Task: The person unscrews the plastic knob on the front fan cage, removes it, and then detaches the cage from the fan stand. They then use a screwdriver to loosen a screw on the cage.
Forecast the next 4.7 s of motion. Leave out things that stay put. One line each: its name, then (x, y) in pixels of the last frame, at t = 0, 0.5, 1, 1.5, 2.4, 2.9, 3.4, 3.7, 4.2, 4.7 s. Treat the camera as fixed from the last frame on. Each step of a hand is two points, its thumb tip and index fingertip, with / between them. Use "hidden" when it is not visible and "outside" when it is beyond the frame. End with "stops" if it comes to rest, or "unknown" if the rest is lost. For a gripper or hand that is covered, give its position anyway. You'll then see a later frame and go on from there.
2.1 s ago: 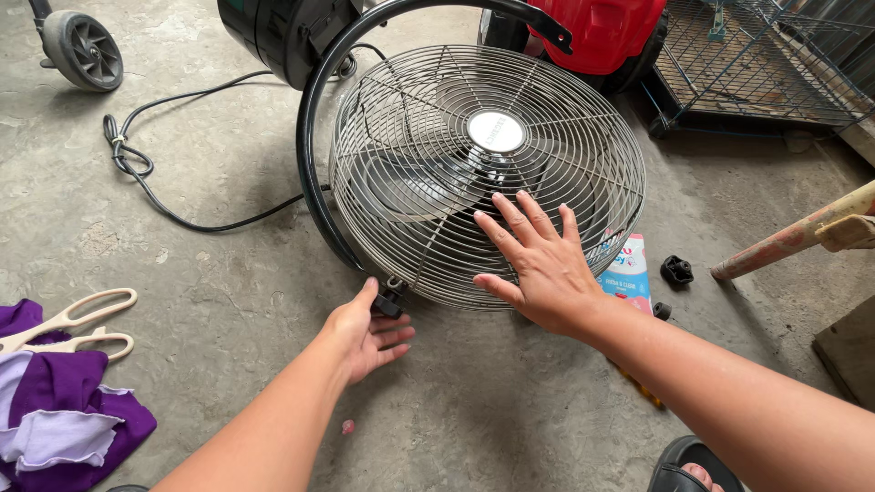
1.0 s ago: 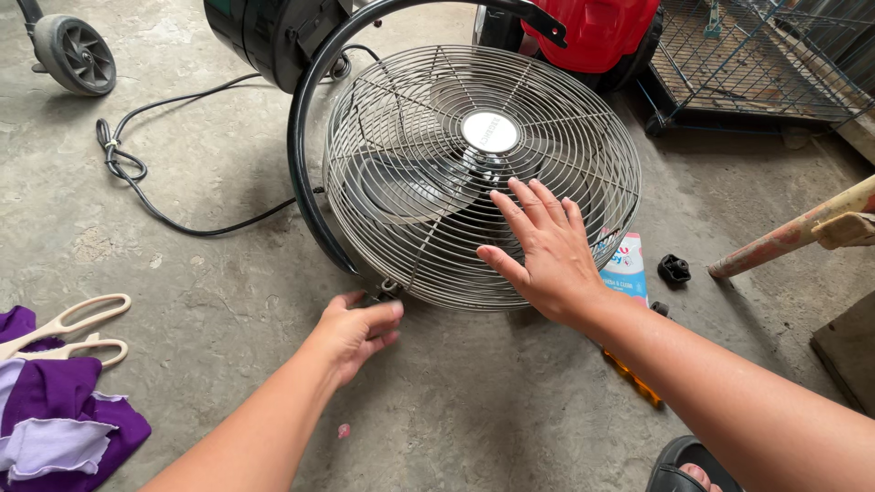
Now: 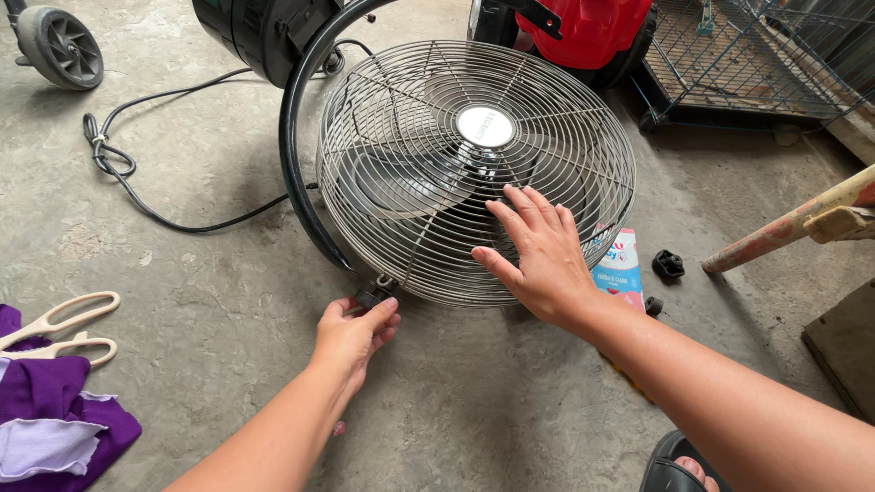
left hand: (391, 300)/(370, 299) (397, 307)/(383, 302) (374, 281)/(390, 302) (379, 285)/(387, 300) (367, 292)/(381, 301) (388, 302)/(377, 289) (384, 295)/(376, 290) (368, 289)/(383, 300) (367, 290)/(376, 296) (388, 297)/(378, 289)
right hand: (478, 253)/(495, 201) (473, 265)/(493, 204) (489, 303)/(489, 206) stops

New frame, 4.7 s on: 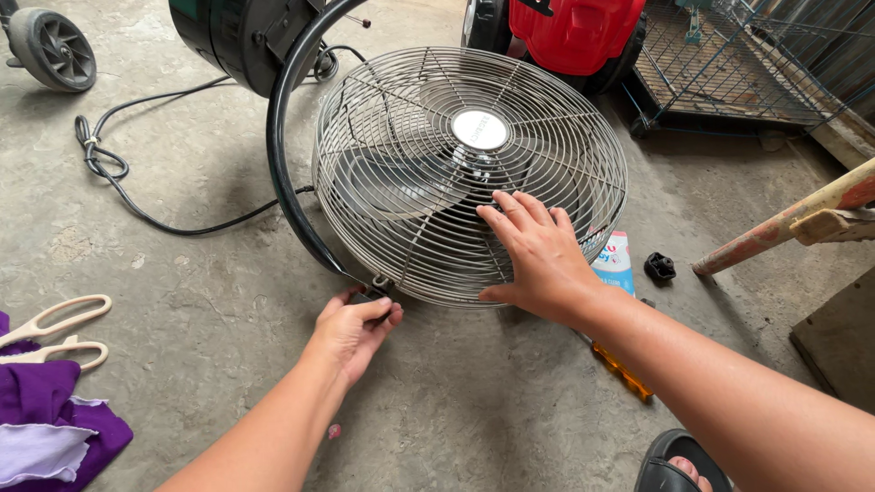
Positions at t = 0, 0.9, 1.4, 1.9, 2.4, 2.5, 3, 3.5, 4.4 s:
left hand: (385, 296)/(375, 288) (354, 287)/(373, 302) (373, 293)/(381, 300) (376, 298)/(364, 290) (378, 288)/(379, 296) (368, 286)/(382, 304) (362, 289)/(371, 293) (358, 289)/(371, 297) (323, 279)/(359, 319)

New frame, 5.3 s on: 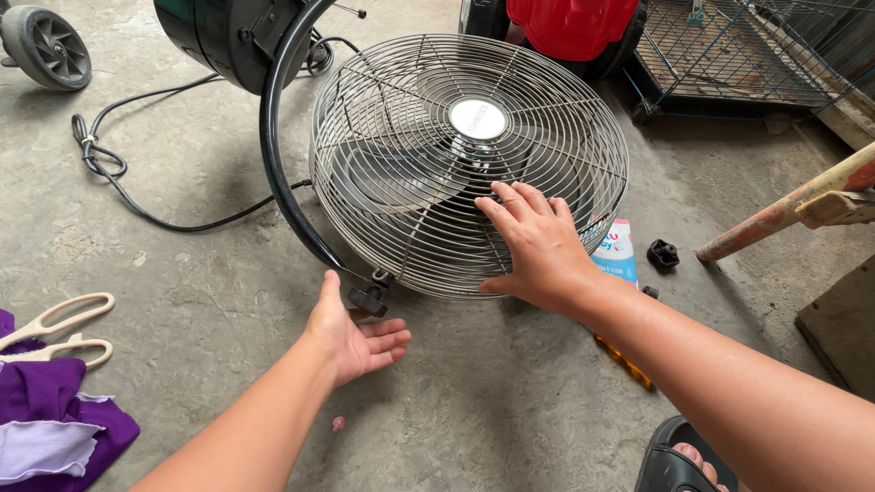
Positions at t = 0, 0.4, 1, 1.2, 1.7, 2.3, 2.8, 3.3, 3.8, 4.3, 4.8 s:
black plastic star knob: (366, 301) (367, 302) (367, 302) (373, 307) (367, 304) (375, 307) (377, 307) (376, 307) (370, 307) (362, 321) (298, 273)
left hand: (328, 270)/(384, 306) (315, 262)/(342, 291) (348, 291)/(372, 302) (377, 286)/(372, 287) (362, 276)/(369, 284) (375, 284)/(379, 292) (372, 285)/(372, 291) (374, 287)/(367, 289) (371, 290)/(368, 290) (355, 303)/(368, 310) (277, 252)/(276, 258)

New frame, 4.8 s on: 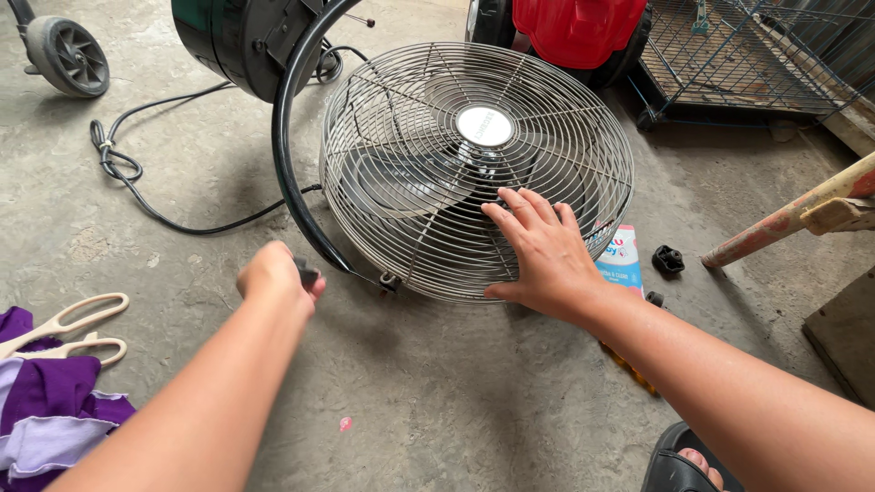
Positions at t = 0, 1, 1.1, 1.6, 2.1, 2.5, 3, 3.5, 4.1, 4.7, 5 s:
black plastic star knob: (305, 275) (511, 155) (561, 126) (690, 256) (652, 267) stops
black power cord with plug: (134, 191) (134, 191) (134, 191) (134, 191) (134, 191) (134, 191) (119, 189) (148, 196) (138, 193) (72, 213) (71, 249)
left hand: (284, 254)/(284, 260) (532, 138)/(488, 125) (546, 139)/(500, 130) (535, 241)/(503, 176) (480, 193)/(468, 173) (262, 193)/(270, 182) (269, 220)/(286, 210) (266, 208)/(286, 205) (293, 220)/(281, 214) (161, 233)/(183, 214) (84, 214)/(97, 186)
right hand: (490, 297)/(487, 204) (515, 170)/(505, 148) (565, 148)/(555, 147) (689, 253)/(691, 266) (644, 154)/(664, 132) (447, 210)/(459, 142) (433, 214)/(446, 161) (410, 243)/(422, 163) (383, 260)/(352, 233) (380, 249)/(355, 223) (377, 260)/(350, 232)

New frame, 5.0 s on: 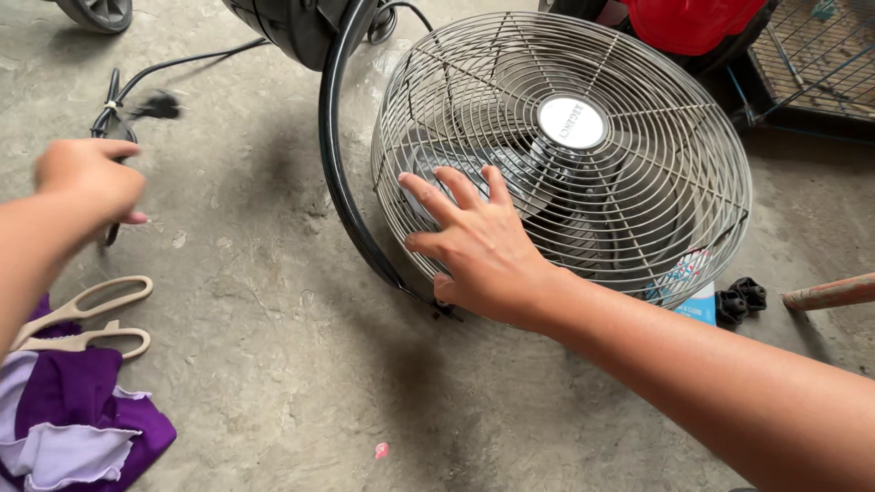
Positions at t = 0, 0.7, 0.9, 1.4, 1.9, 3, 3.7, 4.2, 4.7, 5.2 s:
black fan stand with curved bracket: (334, 71) (334, 71) (334, 71) (334, 71) (363, 53) (191, 62) (137, 37) (157, 40) stops
black power cord with plug: (112, 225) (110, 198) stops
left hand: (126, 188)/(140, 156) (233, 188)/(229, 165) (269, 194)/(269, 179) (378, 206)/(377, 195) (429, 293)/(427, 282) (287, 303)/(289, 294) (171, 301)/(174, 290) (231, 318)/(241, 332) (420, 278)/(420, 266) (426, 280)/(437, 272)
right hand: (443, 284)/(417, 250) (453, 282)/(421, 241) (476, 276)/(452, 210) (571, 270)/(582, 231) (568, 320)/(589, 257) (572, 321)/(589, 252) (568, 320)/(586, 250) (563, 322)/(583, 253) (586, 304)/(615, 247) (588, 298)/(614, 243)

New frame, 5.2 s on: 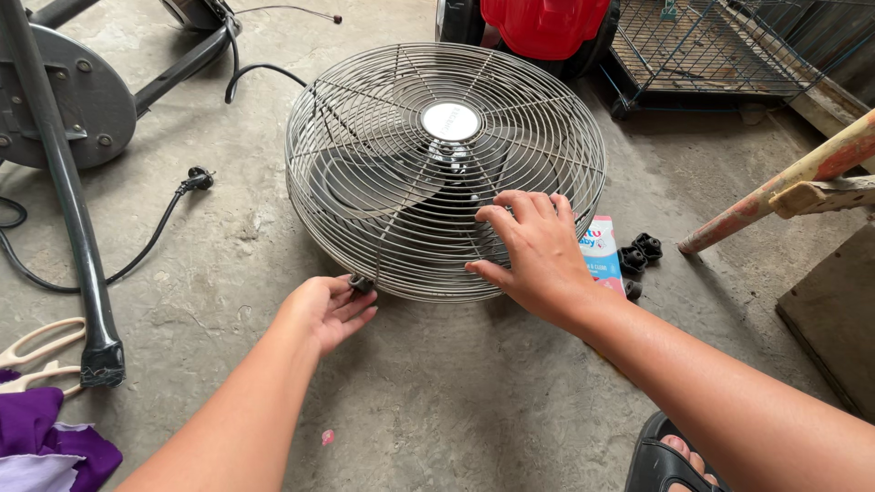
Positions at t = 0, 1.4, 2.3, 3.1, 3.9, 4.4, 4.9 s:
small black rubber spacer: (361, 284) (341, 323) (348, 319) (350, 313) hidden hidden hidden
left hand: (345, 286)/(358, 278) (348, 296)/(352, 298) (352, 272)/(348, 292) (355, 269)/(354, 290) (334, 259)/(329, 277) (273, 212)/(272, 219) (496, 122)/(497, 150)
right hand: (472, 268)/(481, 216) (470, 266)/(481, 216) (471, 265)/(482, 218) (473, 265)/(483, 219) (570, 212)/(580, 200) (563, 227)/(556, 235) (475, 205)/(487, 168)

